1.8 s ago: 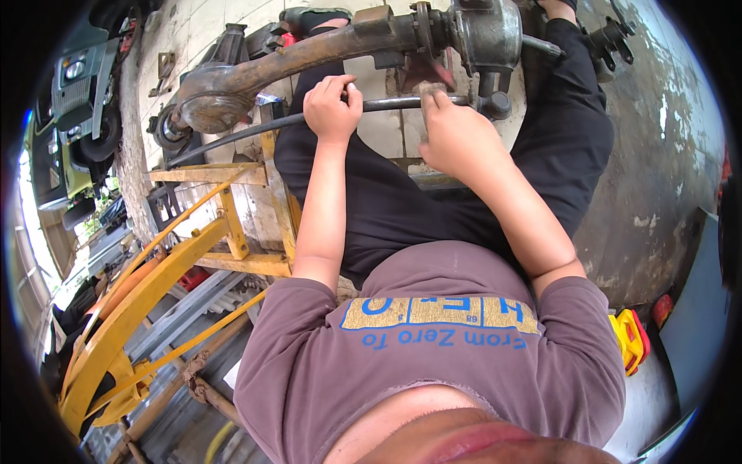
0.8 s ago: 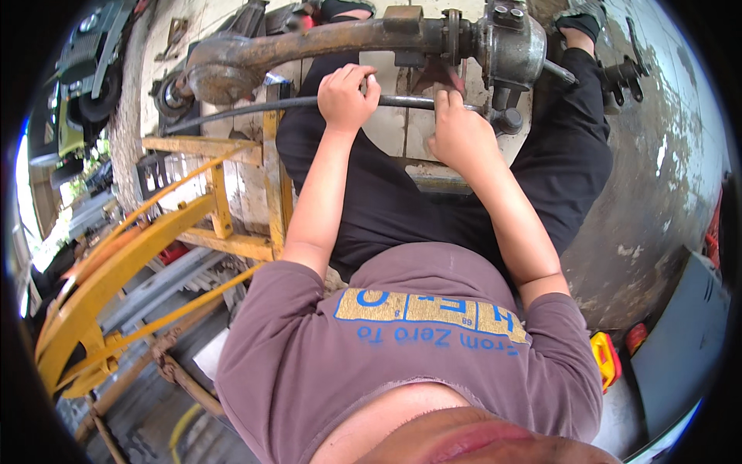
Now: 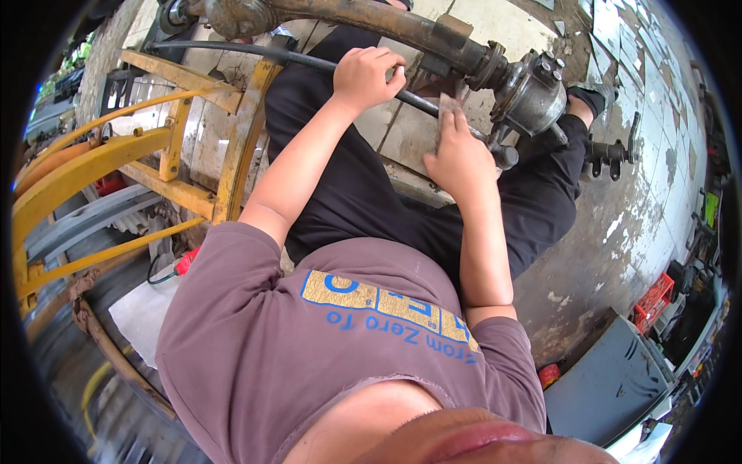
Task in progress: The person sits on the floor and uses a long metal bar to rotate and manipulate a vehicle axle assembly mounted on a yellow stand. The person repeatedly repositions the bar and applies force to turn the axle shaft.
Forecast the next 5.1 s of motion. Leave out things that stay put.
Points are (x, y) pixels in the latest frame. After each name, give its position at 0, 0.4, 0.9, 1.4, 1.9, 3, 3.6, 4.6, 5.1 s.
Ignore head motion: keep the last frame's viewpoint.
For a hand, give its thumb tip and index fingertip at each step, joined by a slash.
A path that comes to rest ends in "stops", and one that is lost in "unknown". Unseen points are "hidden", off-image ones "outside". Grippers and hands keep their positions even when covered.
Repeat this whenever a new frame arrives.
brown sandpaper strip: (449, 108) (445, 108) (445, 108) (451, 102) (452, 108) (454, 113) (431, 156) (436, 125) (447, 111)
left hand: (397, 67)/(399, 65) (394, 65)/(397, 62) (385, 67)/(390, 63) (385, 64)/(390, 60) (386, 64)/(390, 59) (387, 65)/(390, 59) (431, 163)/(438, 136) (434, 146)/(443, 154) (401, 73)/(397, 62)
right hand: (436, 152)/(451, 108) (426, 151)/(447, 109) (431, 146)/(447, 112) (433, 152)/(448, 111) (434, 145)/(448, 112) (440, 149)/(455, 118) (438, 183)/(430, 149) (428, 127)/(432, 97) (450, 131)/(449, 112)

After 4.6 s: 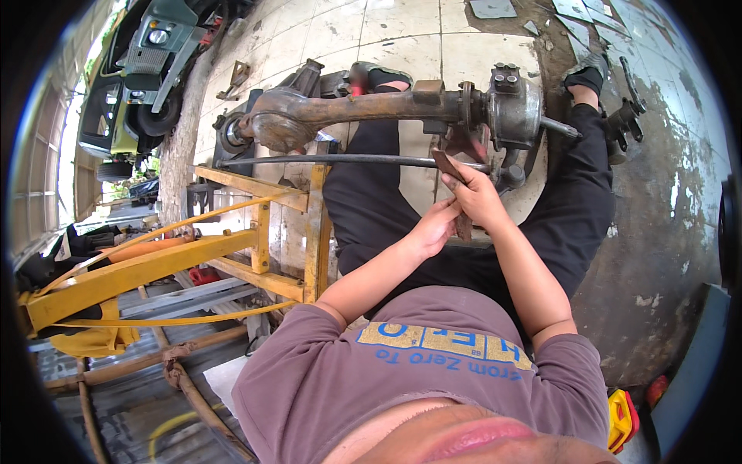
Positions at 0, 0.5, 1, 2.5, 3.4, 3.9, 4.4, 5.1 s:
brown sandpaper strip: (452, 176) (449, 161) (467, 149) (475, 159) (480, 170) (483, 176) (491, 181) (493, 179)
left hand: (459, 194)/(472, 199) (409, 146)/(405, 138) (421, 144)/(419, 144) stops
right hand: (443, 181)/(439, 155) (459, 176)/(451, 161) (466, 173)/(459, 149) (449, 175)/(451, 167) (452, 172)/(452, 164) (447, 178)/(449, 167) (453, 174)/(454, 166) (459, 174)/(458, 164)

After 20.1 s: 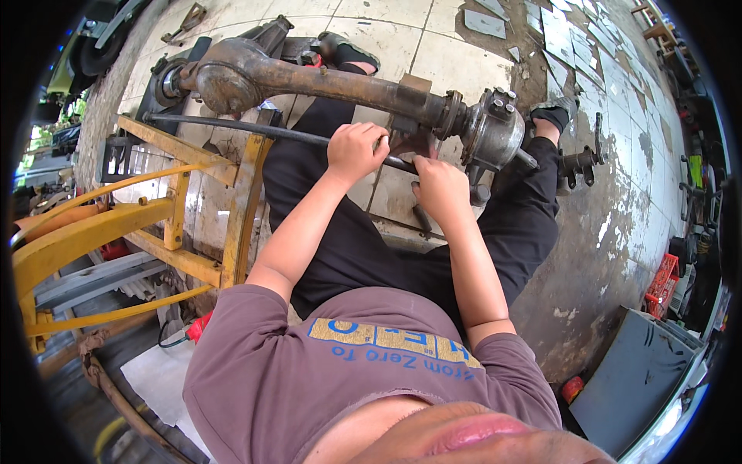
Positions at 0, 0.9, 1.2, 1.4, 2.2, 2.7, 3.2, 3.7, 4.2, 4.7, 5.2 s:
brown sandpaper strip: hidden hidden hidden hidden hidden hidden (470, 155) (461, 164) (432, 176) (450, 171) (429, 152)
left hand: (385, 139)/(385, 137) (386, 138)/(385, 137) (387, 139)/(385, 138) (387, 139)/(386, 138) (387, 138)/(385, 138) (386, 138)/(385, 138) (392, 163)/(398, 142) (420, 173)/(424, 143) (421, 161)/(421, 140) (405, 136)/(400, 119) (384, 124)/(383, 114)
right hand: (421, 184)/(423, 168) (421, 179)/(422, 168) (421, 182)/(423, 168) (419, 184)/(422, 169) (420, 182)/(421, 165) (432, 179)/(421, 165) (470, 167)/(469, 142) (465, 178)/(459, 151) (440, 187)/(426, 163) (455, 211)/(442, 169) (432, 197)/(435, 156)

